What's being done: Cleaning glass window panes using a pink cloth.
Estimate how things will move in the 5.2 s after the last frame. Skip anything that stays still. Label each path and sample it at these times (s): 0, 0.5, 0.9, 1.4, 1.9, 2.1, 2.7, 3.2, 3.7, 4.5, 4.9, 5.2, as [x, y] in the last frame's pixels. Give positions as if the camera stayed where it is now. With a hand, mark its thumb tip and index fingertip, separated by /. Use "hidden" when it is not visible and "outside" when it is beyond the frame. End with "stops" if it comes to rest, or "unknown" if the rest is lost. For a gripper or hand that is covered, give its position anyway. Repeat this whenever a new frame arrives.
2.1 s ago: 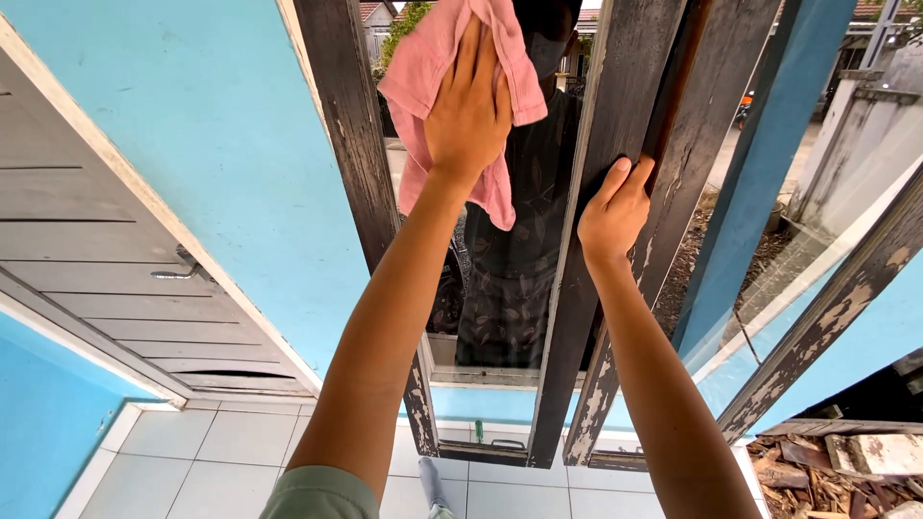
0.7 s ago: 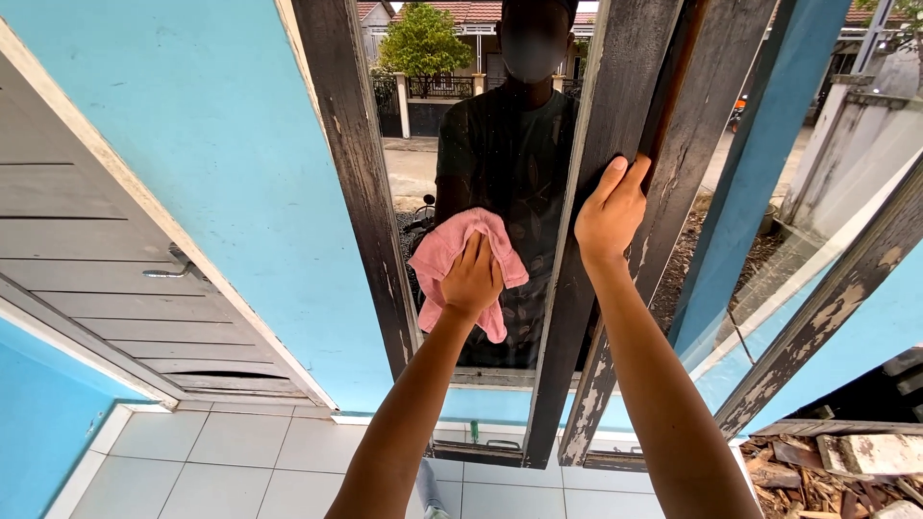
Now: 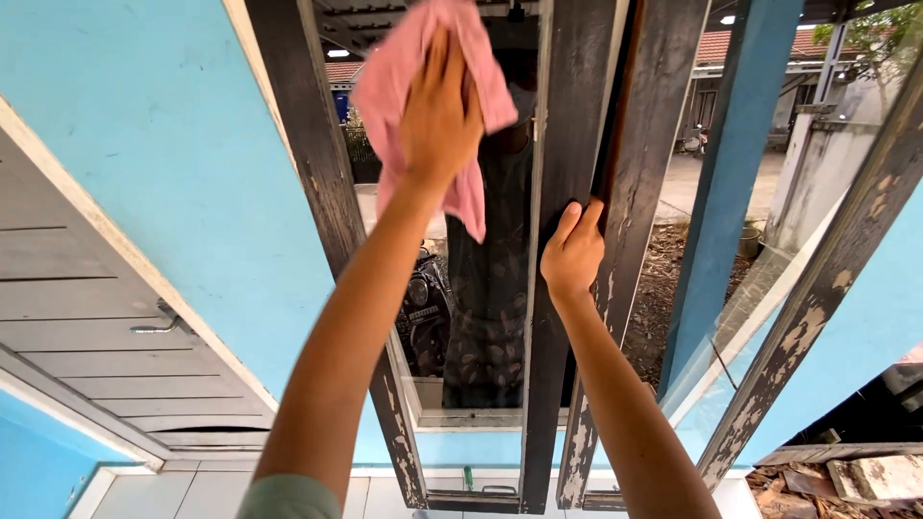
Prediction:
pink cloth: [433, 101] [475, 56] [489, 111] [494, 156] [493, 207] [492, 229] [495, 276] [494, 314] [490, 359] [448, 153] [454, 194] [455, 250]
left hand: [473, 74]/[454, 33] outside/[513, 30] [535, 70]/[524, 81] [535, 132]/[530, 100] [535, 202]/[535, 164] [534, 226]/[532, 188] [530, 272]/[530, 248] [529, 313]/[530, 291] [522, 362]/[525, 340] [486, 114]/[476, 111] [485, 173]/[473, 140] [481, 242]/[471, 210]
right hand: [575, 203]/[580, 197] [581, 205]/[587, 197] [585, 201]/[588, 195] [586, 199]/[589, 192] [587, 196]/[590, 191] [587, 196]/[591, 190] [592, 194]/[598, 184] [591, 199]/[597, 186] [591, 197]/[596, 185] [589, 195]/[595, 186] [594, 196]/[606, 183] [596, 195]/[608, 183]

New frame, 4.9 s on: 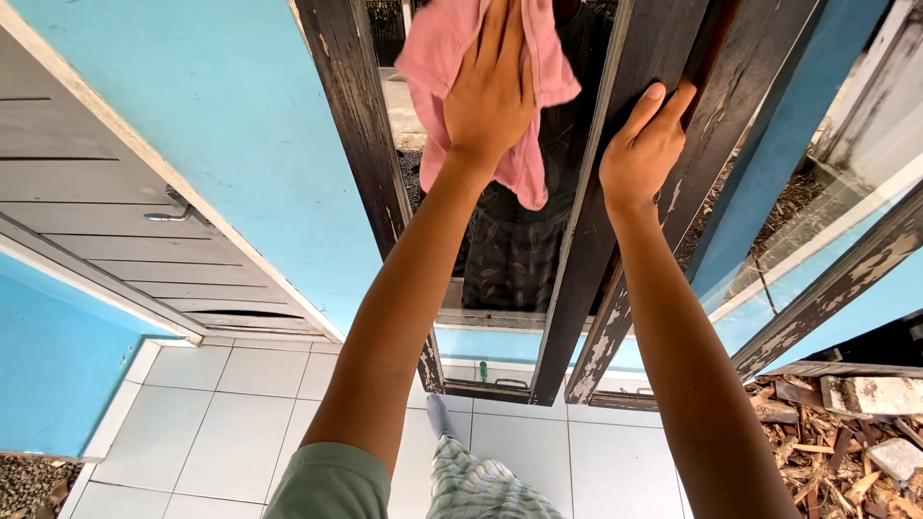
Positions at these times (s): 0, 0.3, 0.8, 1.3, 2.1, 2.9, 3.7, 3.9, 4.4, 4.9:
pink cloth: [486, 79] [482, 153] [475, 244] [467, 309] [441, 93] [448, 210] [454, 276] [459, 284] [494, 119] [511, 139]
left hand: [525, 52]/[514, 3] [512, 143]/[503, 104] [498, 236]/[493, 213] [486, 312]/[483, 294] [468, 64]/[449, 15] [466, 199]/[451, 171] [472, 270]/[462, 250] [477, 283]/[466, 258] [535, 122]/[527, 81] [541, 127]/[535, 92]
right hand: [660, 85]/[676, 70] [663, 84]/[679, 69] [662, 88]/[677, 72] [665, 87]/[683, 67] [666, 89]/[672, 76] [668, 99]/[679, 76] [673, 94]/[688, 68] [671, 91]/[691, 63] [674, 83]/[693, 66] [677, 92]/[698, 69]

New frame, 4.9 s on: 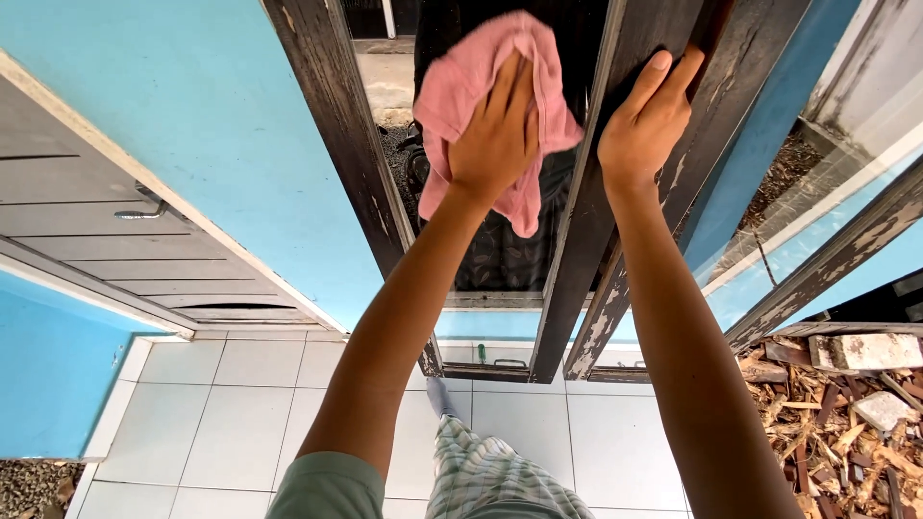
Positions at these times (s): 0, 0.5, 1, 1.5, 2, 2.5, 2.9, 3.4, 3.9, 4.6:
pink cloth: [495, 115] [496, 208] [492, 262] [496, 271] [521, 117] [517, 202] [512, 247] [500, 290] [478, 242] [450, 160]
left hand: [525, 101]/[518, 64] [523, 206]/[520, 180] [518, 259]/[519, 242] [523, 275]/[522, 254] [562, 126]/[570, 61] [551, 206]/[558, 175] [546, 251]/[553, 225] [516, 308]/[533, 289] [507, 244]/[509, 222] [481, 151]/[465, 111]
right hand: [665, 57]/[686, 32] [663, 64]/[694, 31] [665, 67]/[697, 38] [662, 57]/[684, 31] [658, 55]/[678, 29] [659, 57]/[694, 29] [660, 62]/[689, 34] [661, 64]/[696, 35] [659, 54]/[674, 28] [661, 64]/[671, 48]

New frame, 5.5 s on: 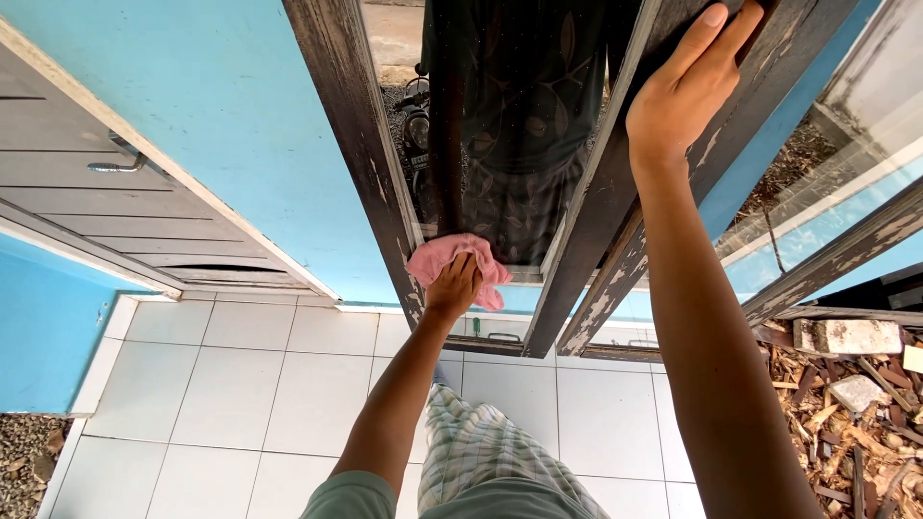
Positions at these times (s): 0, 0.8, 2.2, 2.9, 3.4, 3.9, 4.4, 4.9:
pink cloth: [457, 267] [440, 83] [454, 255] [449, 225] [447, 252] [460, 247] [462, 247] [457, 256]
left hand: [477, 276]/[474, 260] [481, 61]/outside [471, 253]/[462, 237] [471, 228]/[456, 197] [469, 257]/[457, 228] [441, 218]/[447, 234] [441, 216]/[445, 245] [435, 222]/[445, 245]
right hand: [716, 21]/outside [705, 35]/outside [617, 163]/[667, 141] stops

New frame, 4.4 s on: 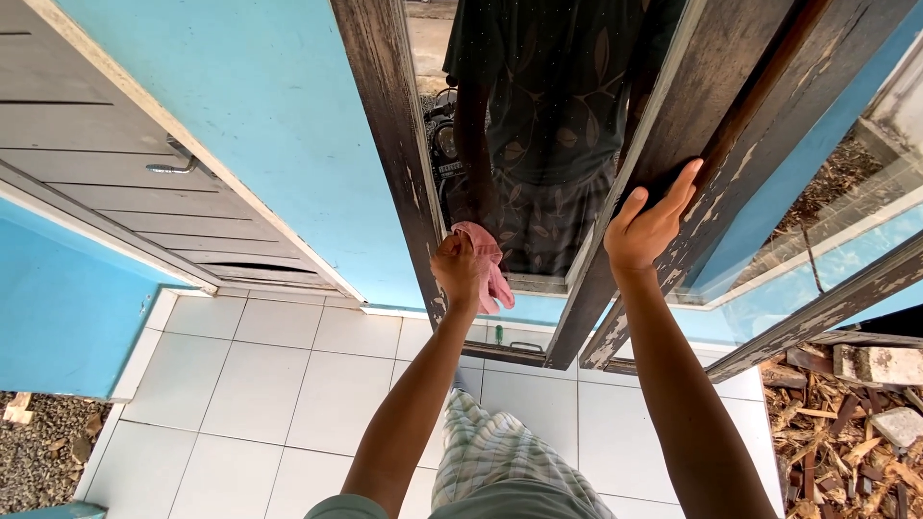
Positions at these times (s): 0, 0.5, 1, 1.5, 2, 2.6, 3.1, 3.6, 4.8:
pink cloth: [480, 262] [475, 271] [477, 272] [475, 270] [470, 259] [463, 134] [467, 256] [479, 224] [500, 229]
left hand: [461, 231]/[464, 259] [454, 237]/[464, 260] [469, 226]/[467, 260] [469, 227]/[466, 259] [457, 227]/[464, 256] [505, 127]/[486, 87] [496, 254]/[488, 232] [516, 223]/[499, 194] [536, 229]/[529, 207]

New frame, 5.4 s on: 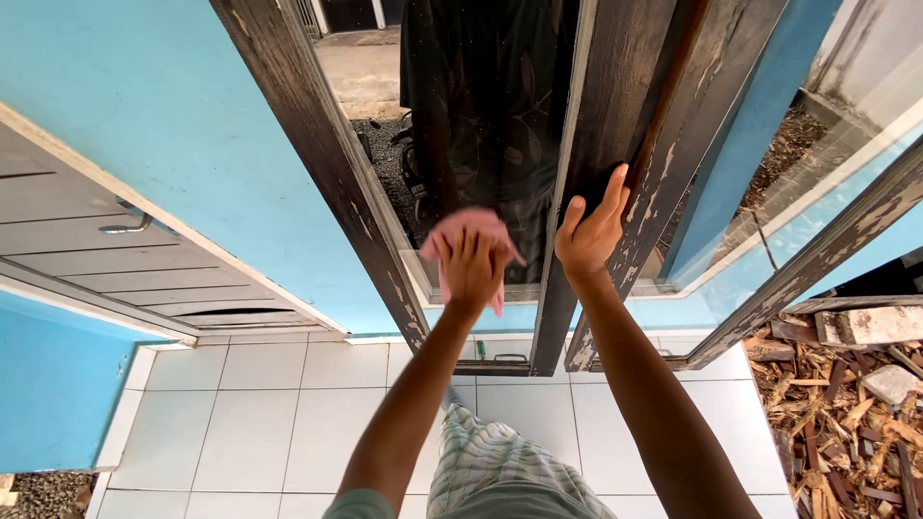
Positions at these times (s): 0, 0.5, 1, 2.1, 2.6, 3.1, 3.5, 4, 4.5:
pink cloth: [472, 249] [491, 64] [503, 203] [488, 305] [415, 105] [429, 223] [442, 301] [330, 181] [285, 139]
left hand: [503, 246]/[489, 237] [552, 37]/outside [538, 202]/[538, 178] [494, 319]/[506, 304] [461, 70]/[404, 32] [452, 216]/[429, 197] [462, 307]/[455, 289] [360, 171]/[337, 140] [319, 120]/[285, 86]
right hand: [580, 195]/[624, 167] [590, 199]/[625, 169] [587, 195]/[619, 168] [582, 186]/[618, 160] [581, 190]/[615, 163] [587, 198]/[621, 172] [583, 204]/[617, 178] [574, 197]/[608, 166] [567, 150]/[625, 110]

